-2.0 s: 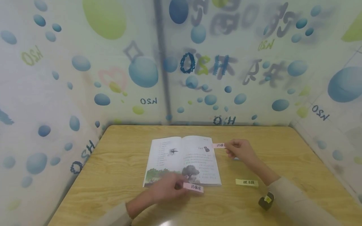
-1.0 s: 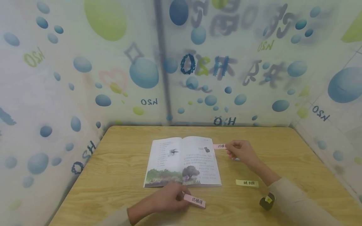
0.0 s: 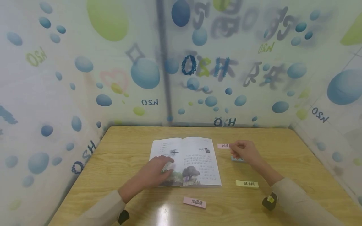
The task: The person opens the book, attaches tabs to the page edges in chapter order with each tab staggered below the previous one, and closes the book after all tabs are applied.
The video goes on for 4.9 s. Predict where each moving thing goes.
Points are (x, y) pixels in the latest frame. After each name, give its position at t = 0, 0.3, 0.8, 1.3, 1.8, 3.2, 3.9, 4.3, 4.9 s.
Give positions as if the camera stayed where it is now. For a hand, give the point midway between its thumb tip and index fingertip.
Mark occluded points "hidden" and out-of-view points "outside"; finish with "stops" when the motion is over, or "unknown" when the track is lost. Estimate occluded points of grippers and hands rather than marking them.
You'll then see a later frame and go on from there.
single pink sticky tab: (224, 146) (223, 147) (220, 148) (219, 151) (220, 152) (220, 152) (221, 151) (219, 150) (219, 150)
left hand: (170, 167) (185, 169) (190, 173) (195, 168) (205, 157) (208, 148) (201, 158) (189, 165) (186, 170)
right hand: (227, 147) (225, 147) (222, 148) (221, 152) (221, 152) (221, 153) (224, 150) (227, 141) (202, 172)

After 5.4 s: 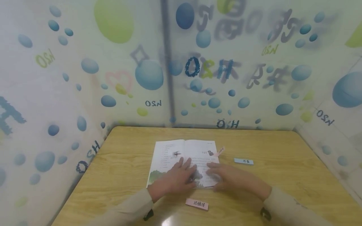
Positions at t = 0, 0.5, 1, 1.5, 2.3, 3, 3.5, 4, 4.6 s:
single pink sticky tab: (221, 151) (209, 145) (197, 139) (185, 132) (166, 144) (148, 155) stops
left hand: (194, 175) (199, 176) (197, 169) (176, 152) (161, 158) (185, 167) (186, 166) (186, 166) (199, 173)
right hand: (207, 181) (207, 170) (214, 159) (222, 157) (206, 178) (206, 182) (206, 182) (207, 182) (211, 173)

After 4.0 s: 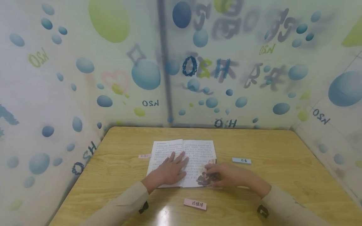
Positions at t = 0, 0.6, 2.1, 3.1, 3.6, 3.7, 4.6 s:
left hand: (184, 166) (197, 173) (176, 152) (155, 154) (176, 165) (181, 167) (186, 167)
right hand: (205, 182) (209, 173) (218, 163) (213, 170) (202, 180) stops

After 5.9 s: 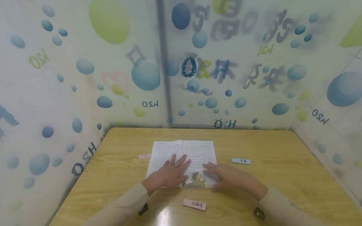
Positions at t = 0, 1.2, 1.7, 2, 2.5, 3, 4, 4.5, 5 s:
left hand: (186, 168) (193, 173) (198, 171) (194, 165) (176, 155) (159, 151) (170, 159) (183, 164) unknown
right hand: (204, 181) (206, 176) (204, 170) (210, 160) (215, 160) (211, 168) (203, 176) (199, 181) (202, 183)

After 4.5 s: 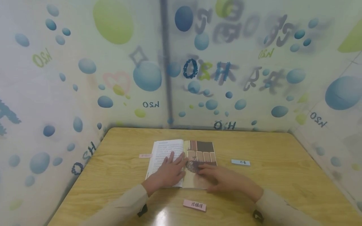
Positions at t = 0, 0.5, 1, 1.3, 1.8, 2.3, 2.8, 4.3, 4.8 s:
right hand: (199, 182) (202, 183) (205, 182) (206, 181) (206, 178) (205, 173) (214, 159) (208, 174) (202, 181)

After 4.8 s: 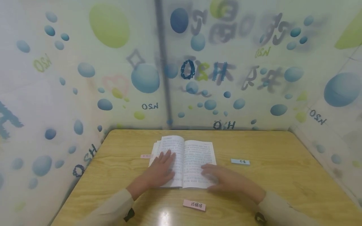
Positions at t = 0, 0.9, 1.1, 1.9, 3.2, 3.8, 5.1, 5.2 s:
left hand: (171, 163) (185, 166) (184, 167) (191, 171) (192, 172) (174, 157) (154, 159) (153, 160)
right hand: (201, 181) (203, 181) (205, 180) (207, 178) (209, 161) (214, 161) (209, 171) (207, 172)

